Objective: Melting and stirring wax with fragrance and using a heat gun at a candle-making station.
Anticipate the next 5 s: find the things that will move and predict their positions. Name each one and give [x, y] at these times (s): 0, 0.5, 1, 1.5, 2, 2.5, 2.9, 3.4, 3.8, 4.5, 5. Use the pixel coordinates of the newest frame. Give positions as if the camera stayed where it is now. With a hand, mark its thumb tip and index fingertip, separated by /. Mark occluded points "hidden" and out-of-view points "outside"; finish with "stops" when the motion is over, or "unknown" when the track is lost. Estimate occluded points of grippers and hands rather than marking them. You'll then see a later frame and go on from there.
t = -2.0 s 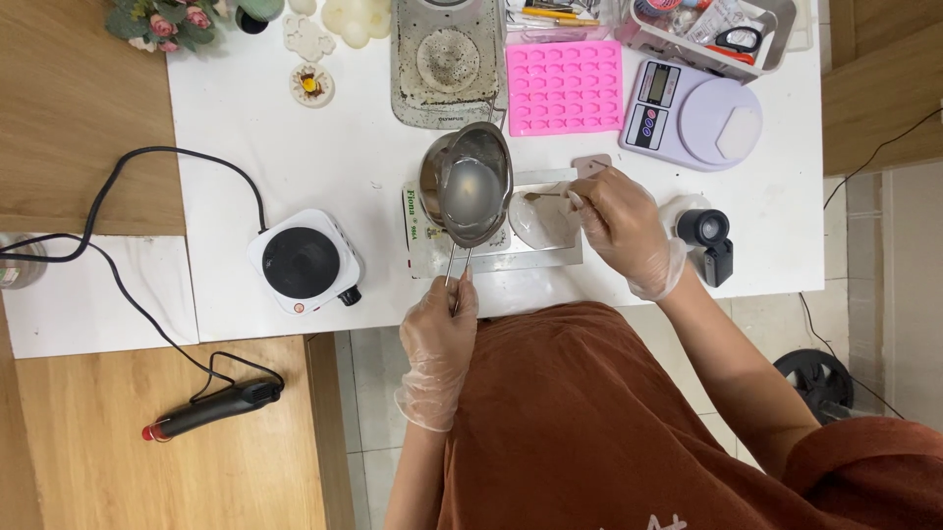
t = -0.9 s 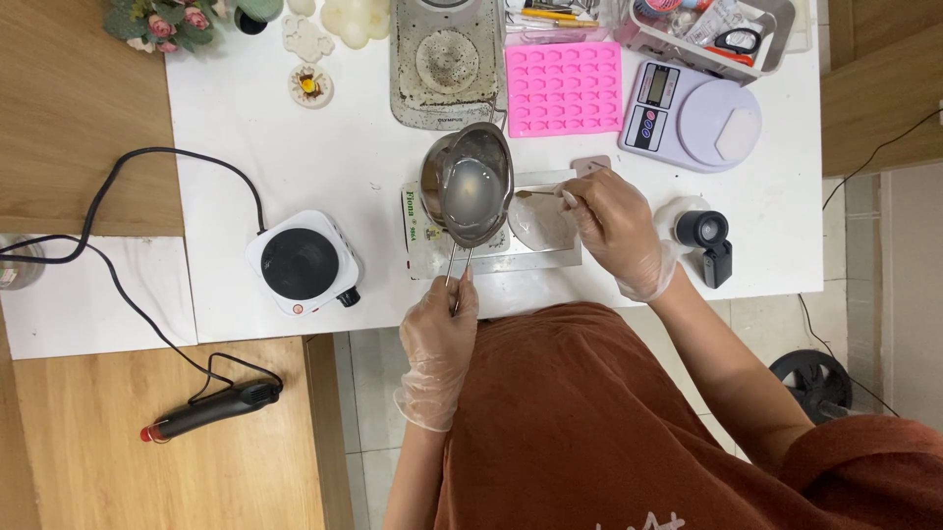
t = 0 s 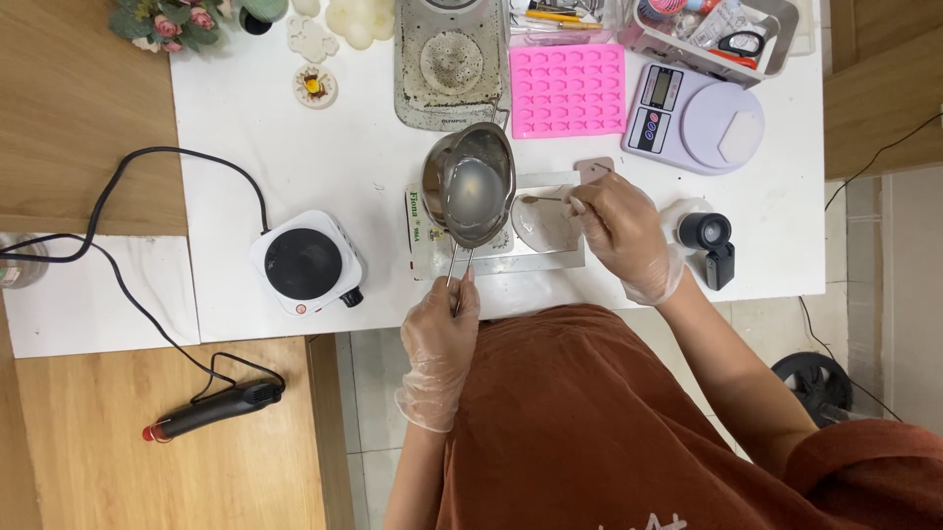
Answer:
stainless steel melting pot with wire handle: [469, 185] [470, 186] [442, 188] [297, 242] [263, 257] [281, 261] stops
small gold stirring spoon: [560, 199] [559, 195] [567, 161] [326, 269] [289, 268] [301, 262] stops
black corded heat gun with red nozzle: [215, 409] [215, 409] [215, 409] [215, 409] [215, 409] [215, 409] [222, 370] outside hidden outside [376, 291]
left hand: [469, 280]/[458, 299] [469, 282]/[459, 297] [456, 277]/[454, 303] [367, 292]/[384, 318] [341, 295]/[351, 301] [327, 325]/[343, 313] [255, 337]/[240, 370] outside outside [267, 353]/[256, 333] [486, 304]/[245, 230]
right hand: [573, 206]/[576, 199] [576, 205]/[578, 199] [641, 156]/[625, 153] [376, 284]/[362, 276] [334, 281]/[325, 283] [367, 277]/[353, 271] [384, 353]/[365, 332] [388, 344]/[370, 324] [335, 436]/[298, 307] outside [528, 56]/[433, 99]

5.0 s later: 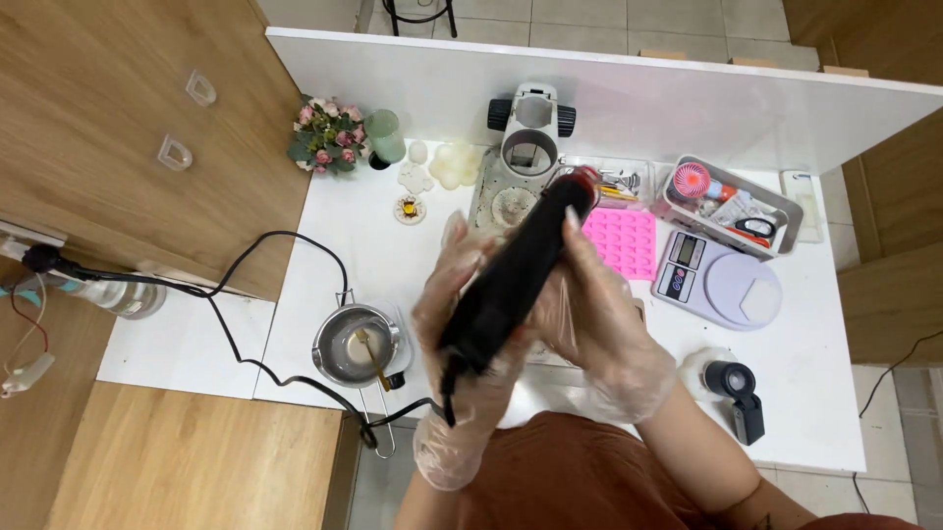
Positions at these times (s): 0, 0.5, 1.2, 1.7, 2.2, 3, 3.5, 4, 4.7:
black corded heat gun with red nozzle: [516, 275] [604, 190] [609, 263] [588, 268] [583, 296] [586, 301] hidden hidden hidden
left hand: [553, 324]/[442, 255] [624, 162]/[603, 149] [623, 218]/[627, 240] [609, 231]/[613, 245] [488, 252]/[493, 259] [502, 276]/[508, 279] [506, 282]/[513, 282] [512, 284]/[518, 282] [519, 287]/[525, 282]
right hand: [579, 212]/[522, 228] [541, 286]/[597, 168] [602, 210]/[632, 170] [587, 231]/[599, 206] [594, 240]/[611, 216] [600, 243]/[624, 212] [603, 244]/[626, 209] [601, 248]/[612, 219] [596, 266]/[611, 225]

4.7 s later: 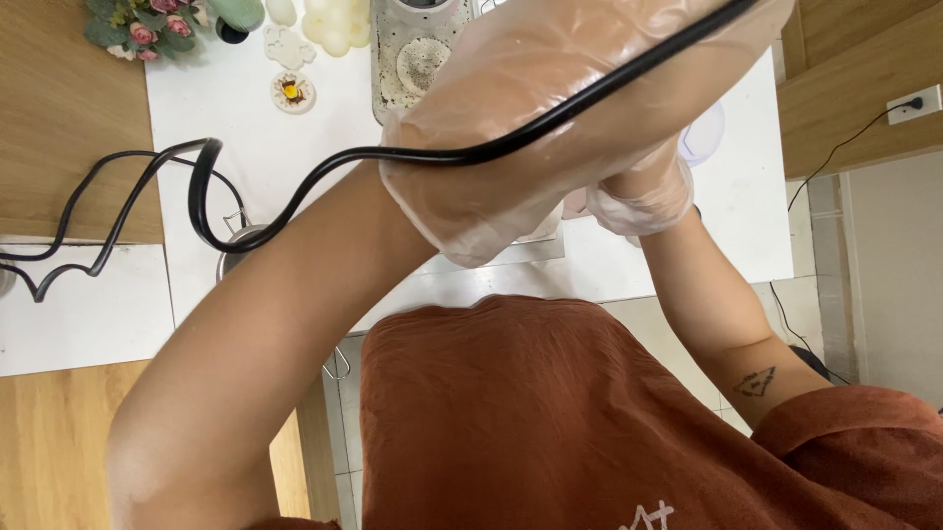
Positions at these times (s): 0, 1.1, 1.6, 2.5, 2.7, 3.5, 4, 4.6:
black corded heat gun with red nozzle: hidden hidden hidden [537, 96] [543, 94] [562, 135] [544, 150] hidden
left hand: [471, 170]/[479, 161] [481, 171]/[488, 157] [487, 171]/[494, 155] [491, 178]/[498, 157] [492, 178]/[500, 157] [493, 180]/[501, 154] [495, 180]/[501, 153] [484, 192]/[490, 161]
right hand: [577, 139]/[595, 71] [566, 148]/[581, 75] [568, 145]/[577, 66] [567, 22]/outside [576, 9]/outside [569, 40]/[592, 9] [544, 70]/[572, 18] [527, 110]/[549, 60]

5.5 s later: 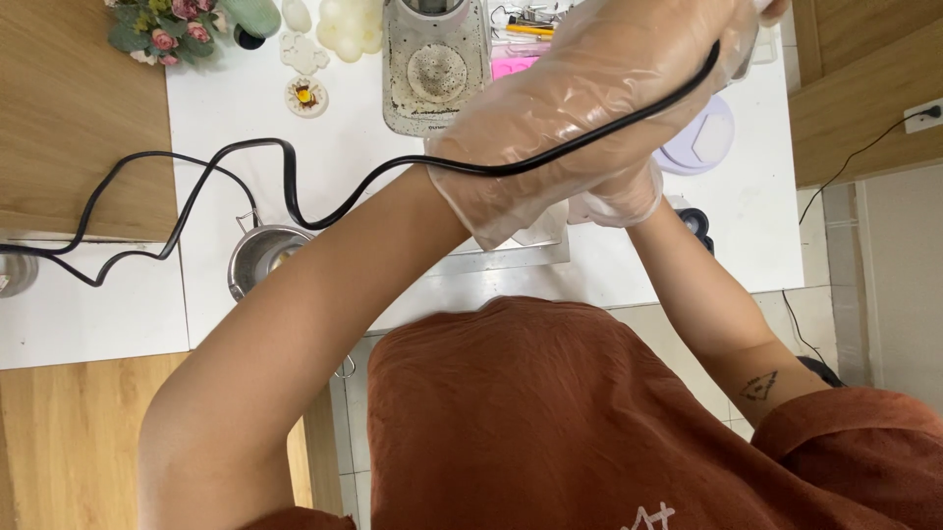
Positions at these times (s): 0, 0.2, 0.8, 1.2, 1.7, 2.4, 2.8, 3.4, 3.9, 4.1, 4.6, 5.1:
left hand: [741, 86]/[775, 17] [765, 80]/[802, 2] [802, 75]/[819, 58] [807, 83]/[834, 54] [805, 82]/[843, 39] [793, 89]/[831, 43] [800, 92]/[817, 58] [781, 94]/[800, 62] [772, 91]/[797, 64] [779, 88]/[813, 55] [775, 88]/[801, 61] [752, 90]/[764, 69]

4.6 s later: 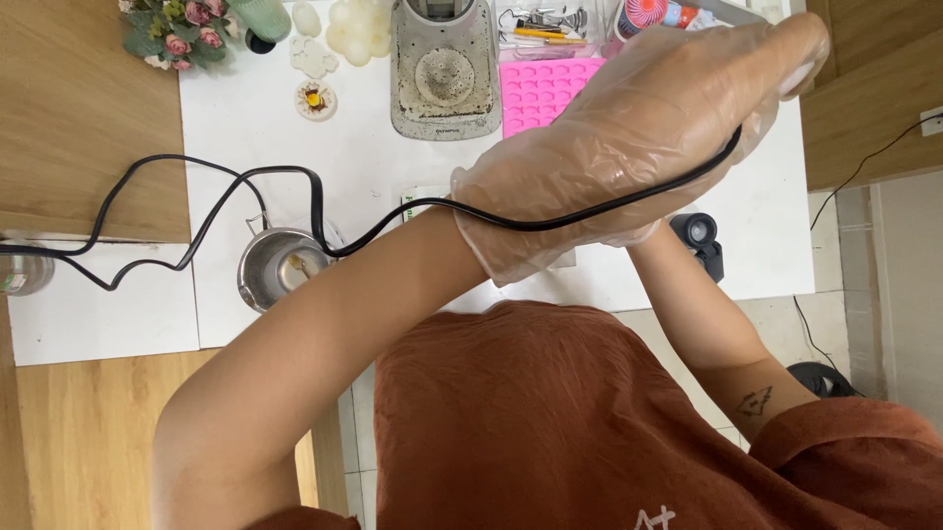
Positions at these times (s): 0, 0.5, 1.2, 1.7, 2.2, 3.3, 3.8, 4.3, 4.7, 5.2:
black corded heat gun with red nozzle: hidden hidden hidden hidden [736, 90] [665, 120] [642, 109] [626, 122] [617, 121] [607, 122]
left hand: [769, 92]/[794, 65] [746, 94]/[757, 73] [743, 103]/[768, 71] [756, 111]/[777, 76] [795, 146]/[790, 100] [690, 94]/[693, 30] [673, 137]/[682, 51] [654, 151]/[684, 65] [650, 158]/[677, 71] [647, 156]/[673, 74]

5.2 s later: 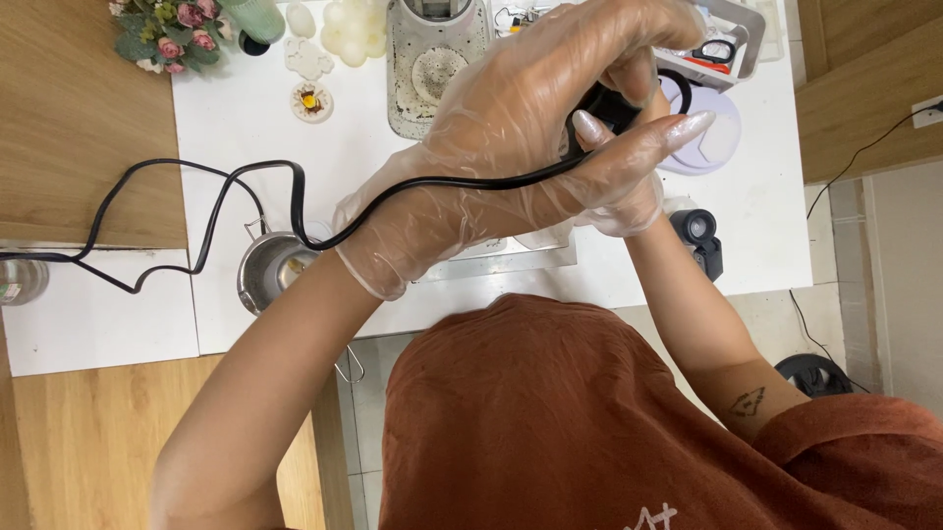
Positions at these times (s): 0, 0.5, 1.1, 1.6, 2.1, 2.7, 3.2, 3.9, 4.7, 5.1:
black corded heat gun with red nozzle: [607, 112] [551, 113] [532, 120] [534, 123] [530, 129] [455, 188] [188, 275] [119, 301] [126, 300] [129, 301]
left hand: [651, 132]/[675, 52] [619, 139]/[629, 51] [582, 144]/[591, 64] [592, 148]/[594, 69] [568, 166]/[579, 83] [448, 225]/[410, 119] [144, 421]/[19, 317] [92, 398]/[27, 346] [99, 391]/[36, 342] [104, 389]/[44, 336]
right hand: [570, 161]/[580, 133] [558, 170]/[565, 144] [511, 142]/[515, 106] [509, 148]/[507, 103] [502, 149]/[504, 101] [465, 219]/[451, 148] [223, 279]/[239, 192] [151, 298]/[159, 235] [152, 307]/[164, 233] [162, 319]/[165, 235]

